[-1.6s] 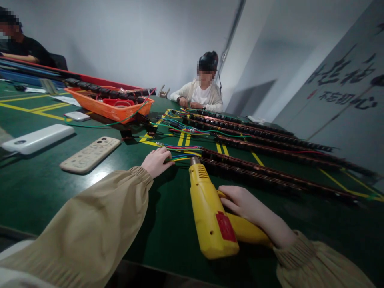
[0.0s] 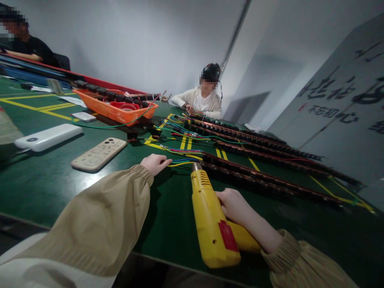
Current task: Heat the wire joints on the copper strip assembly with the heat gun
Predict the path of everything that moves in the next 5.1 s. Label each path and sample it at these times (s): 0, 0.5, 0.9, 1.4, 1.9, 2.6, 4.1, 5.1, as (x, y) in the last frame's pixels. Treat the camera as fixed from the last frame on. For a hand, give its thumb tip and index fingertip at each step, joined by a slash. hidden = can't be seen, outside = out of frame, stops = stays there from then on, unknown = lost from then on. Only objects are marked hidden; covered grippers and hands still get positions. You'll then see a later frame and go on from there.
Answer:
yellow heat gun: (212, 219) (211, 214) (200, 209) (174, 206) (168, 207) (168, 206) (205, 203) (164, 202)
left hand: (171, 159)/(163, 167) (165, 155)/(160, 165) (165, 153)/(160, 165) (163, 152)/(160, 161) unknown
right hand: (215, 201)/(212, 204) (214, 198)/(214, 202) (203, 193)/(203, 195) (183, 191)/(183, 190) (180, 192)/(179, 190) (181, 192)/(180, 190) (214, 192)/(211, 192) (178, 188)/(177, 186)

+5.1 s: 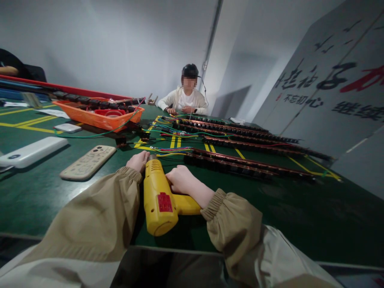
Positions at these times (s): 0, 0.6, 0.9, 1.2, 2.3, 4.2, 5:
yellow heat gun: (159, 198) (158, 199) (168, 197) (190, 193) (196, 193) (160, 195) (153, 198)
right hand: (171, 184)/(170, 182) (170, 185)/(169, 183) (178, 184)/(177, 183) (198, 182)/(196, 182) (204, 182)/(202, 184) (172, 183)/(172, 181) (165, 186)/(165, 183)

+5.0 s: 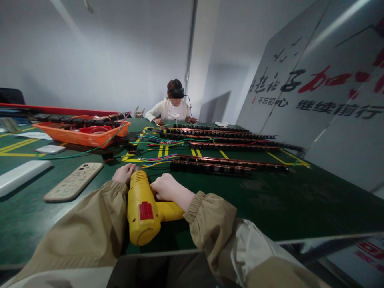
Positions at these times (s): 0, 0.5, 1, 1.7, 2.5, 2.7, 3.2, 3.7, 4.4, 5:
yellow heat gun: (143, 208) (141, 205) (144, 202) (175, 194) (181, 192) (180, 194) (173, 194) (148, 201) (140, 202) (159, 196)
right hand: (155, 194)/(155, 192) (154, 194)/(154, 190) (157, 192)/(156, 189) (187, 186)/(186, 185) (190, 185)/(189, 185) (191, 185)/(190, 185) (182, 186)/(182, 184) (161, 189)/(160, 187) (153, 192)/(153, 189) (170, 187)/(170, 185)

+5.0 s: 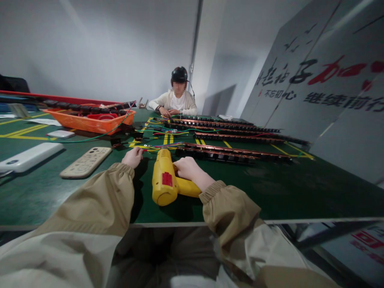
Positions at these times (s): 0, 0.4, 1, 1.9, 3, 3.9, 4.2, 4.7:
yellow heat gun: (165, 178) (181, 177) (183, 177) (150, 183) (150, 183) (151, 183) (165, 179) (186, 176)
right hand: (176, 171)/(175, 170) (190, 170)/(189, 169) (192, 170)/(192, 169) (163, 175)/(162, 171) (161, 174)/(161, 172) (163, 174)/(163, 172) (176, 172)/(173, 170) (195, 170)/(193, 169)

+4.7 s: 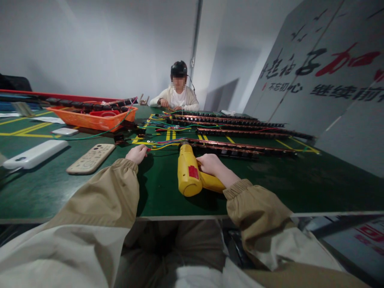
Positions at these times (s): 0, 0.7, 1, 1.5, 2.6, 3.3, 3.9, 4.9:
yellow heat gun: (190, 171) (189, 171) (189, 171) (189, 171) (179, 172) (160, 174) (174, 174) (178, 172)
left hand: (147, 148)/(148, 153) (153, 150)/(150, 157) (155, 152)/(154, 147) (162, 152)/(162, 148) (161, 151)/(156, 149) (147, 146)/(150, 143) (155, 152)/(154, 152) (149, 139)/(153, 140)
right hand: (198, 165)/(197, 164) (199, 165)/(197, 164) (198, 165)/(196, 164) (199, 165)/(196, 164) (188, 164)/(187, 164) (171, 166)/(171, 164) (184, 166)/(182, 166) (187, 164)/(185, 164)

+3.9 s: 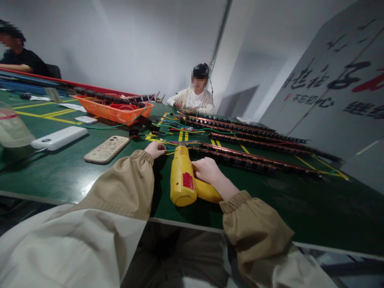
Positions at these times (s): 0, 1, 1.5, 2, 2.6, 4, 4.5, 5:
yellow heat gun: (183, 177) (188, 175) (167, 172) (174, 175) (196, 175) (164, 175) stops
left hand: (167, 151)/(165, 151) (163, 138)/(166, 139) stops
right hand: (195, 170)/(193, 169) (198, 168)/(196, 168) (179, 165)/(178, 164) (186, 169)/(183, 168) (205, 171)/(203, 170) (177, 168)/(176, 166) stops

